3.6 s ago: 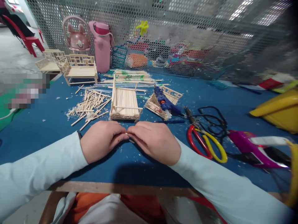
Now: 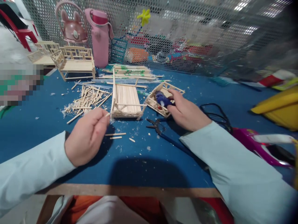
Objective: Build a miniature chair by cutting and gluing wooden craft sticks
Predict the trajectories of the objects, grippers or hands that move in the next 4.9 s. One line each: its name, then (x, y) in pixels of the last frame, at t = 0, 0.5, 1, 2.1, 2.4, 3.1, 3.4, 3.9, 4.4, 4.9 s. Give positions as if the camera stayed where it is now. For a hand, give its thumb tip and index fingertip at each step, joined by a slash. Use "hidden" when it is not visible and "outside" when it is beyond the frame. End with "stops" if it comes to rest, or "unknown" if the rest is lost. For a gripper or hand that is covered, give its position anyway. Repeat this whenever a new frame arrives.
short wooden stick piece: (107, 115) (134, 128) (147, 109) hidden hidden hidden hidden hidden hidden hidden
left hand: (107, 115)/(108, 127) (131, 129)/(132, 133) (135, 133)/(131, 130) (136, 111)/(150, 85) (135, 111)/(151, 87) (131, 108)/(150, 87) (138, 108)/(153, 85) (135, 106)/(155, 82) (132, 106)/(152, 82) (133, 106)/(151, 82)
right hand: (169, 104)/(165, 90) (137, 125)/(136, 127) (149, 109)/(149, 112) (139, 111)/(134, 112) (139, 111)/(134, 112) (139, 111)/(135, 112) (140, 112)/(136, 113) (139, 111)/(135, 113) (158, 111)/(151, 103) (140, 113)/(139, 115)

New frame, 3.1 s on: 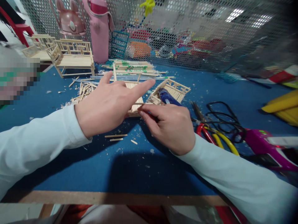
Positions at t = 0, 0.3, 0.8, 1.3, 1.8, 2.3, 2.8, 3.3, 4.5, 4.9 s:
left hand: (133, 108)/(154, 85) (141, 108)/(158, 82) (137, 105)/(160, 79) (134, 105)/(156, 78) (135, 106)/(155, 79) (136, 105)/(155, 81) (136, 106)/(154, 80) (142, 109)/(160, 81) (123, 134)/(131, 139) (129, 134)/(136, 133)
right hand: (142, 111)/(137, 111) (142, 111)/(139, 112) (142, 111)/(137, 113) (163, 111)/(155, 102) (143, 112)/(141, 115) (140, 112)/(137, 114) (141, 112)/(139, 113) (141, 114)/(139, 107) (150, 119)/(145, 122) (148, 118)/(149, 122)

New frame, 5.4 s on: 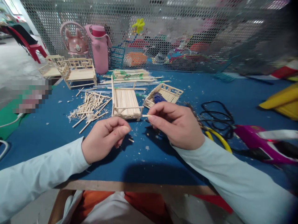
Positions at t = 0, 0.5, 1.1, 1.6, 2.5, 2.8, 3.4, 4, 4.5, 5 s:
unfinished miniature stick chair: (126, 102) (126, 102) (122, 107) (129, 117) (117, 121) (115, 120) (111, 120) (109, 120) (109, 119) (114, 115)
short wooden stick piece: (146, 116) (147, 111) hidden hidden (123, 132) (122, 131) (125, 133) (117, 125) (135, 128) (138, 152)
left hand: (132, 125)/(128, 132) (117, 132)/(128, 131) (121, 122)/(122, 121) (123, 116)/(124, 114) (125, 144)/(114, 130) (124, 143)/(113, 129) (123, 141)/(109, 128) (122, 143)/(114, 123) (121, 141)/(105, 114) (116, 134)/(98, 102)
right hand: (147, 116)/(149, 119) (149, 112)/(150, 114) (133, 105)/(137, 107) (155, 139)/(155, 138) (130, 134)/(120, 138) (129, 133)/(121, 137) (133, 134)/(127, 137) (127, 128)/(120, 128) (141, 132)/(137, 133) (143, 153)/(140, 158)

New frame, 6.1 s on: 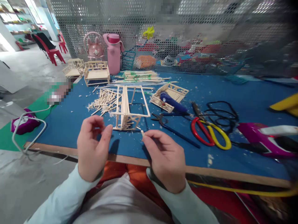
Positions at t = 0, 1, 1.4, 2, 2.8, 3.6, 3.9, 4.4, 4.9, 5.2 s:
unfinished miniature stick chair: (127, 109) (127, 109) (127, 109) (135, 105) (125, 109) (125, 110) (125, 110) (125, 104) (127, 105) (131, 106)
short wooden stick piece: (142, 133) (130, 137) (129, 134) (152, 92) (139, 113) (135, 114) (135, 115) hidden hidden hidden
left hand: (112, 128)/(108, 119) (132, 137)/(131, 137) (131, 136)/(131, 136) (125, 111)/(126, 116) (135, 122)/(131, 130) (136, 123)/(133, 129) (135, 123)/(133, 129) (138, 116)/(135, 121) (130, 122)/(128, 119) (128, 92)/(139, 68)
right hand: (143, 137)/(140, 139) (137, 137)/(131, 139) (137, 136)/(132, 138) (154, 93)/(152, 95) (146, 112)/(141, 114) (142, 113)/(134, 117) (149, 114)/(135, 117) (139, 112)/(133, 112) (141, 108)/(131, 105) (140, 109)/(139, 100)

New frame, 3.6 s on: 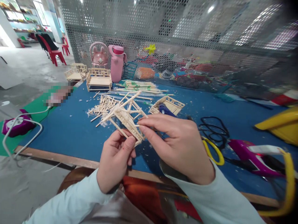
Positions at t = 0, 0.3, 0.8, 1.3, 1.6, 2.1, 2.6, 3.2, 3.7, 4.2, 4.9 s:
unfinished miniature stick chair: (126, 119) (126, 120) (127, 114) (129, 115) (133, 117) (137, 114) (141, 111) stops
left hand: (137, 134)/(133, 140) (136, 134)/(133, 139) (139, 128)/(135, 131) (131, 132)/(129, 130) (131, 103)/(143, 81) (132, 104)/(140, 90) (143, 121)/(140, 108) (145, 116)/(138, 88) (146, 117)/(141, 84) (148, 119)/(142, 111) (149, 120)/(143, 112)
right hand: (144, 126)/(135, 129) (150, 127)/(137, 128) (141, 124)/(135, 123) (142, 119)/(133, 115) (141, 120)/(141, 112) (149, 120)/(153, 99) (155, 104)/(152, 103) stops

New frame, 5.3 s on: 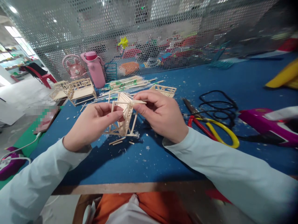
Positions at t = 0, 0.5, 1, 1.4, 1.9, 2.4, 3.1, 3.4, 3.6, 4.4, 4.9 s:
blue hot glue gun: hidden hidden hidden hidden hidden hidden (156, 102) (160, 103) (159, 103) (187, 87) (166, 102)
unfinished miniature stick chair: (123, 114) (123, 114) (123, 114) (123, 114) (123, 113) (121, 108) (115, 105) stops
left hand: (126, 113)/(126, 117) (128, 112)/(125, 118) (125, 113)/(122, 119) (124, 113)/(122, 119) (118, 109)/(119, 110) (115, 118)/(111, 118) (110, 116)/(107, 116) (109, 116)/(106, 116) (109, 116)/(106, 116) (111, 115)/(106, 115) (114, 116)/(108, 117)
right hand: (131, 103)/(132, 104) (131, 103)/(132, 104) (131, 104)/(132, 103) (131, 104)/(132, 104) (133, 102)/(133, 102) (144, 92)/(146, 87) (159, 102)/(153, 92) (155, 110)/(156, 101) (155, 109)/(161, 108) (178, 98)/(176, 113) (160, 111)/(158, 118)

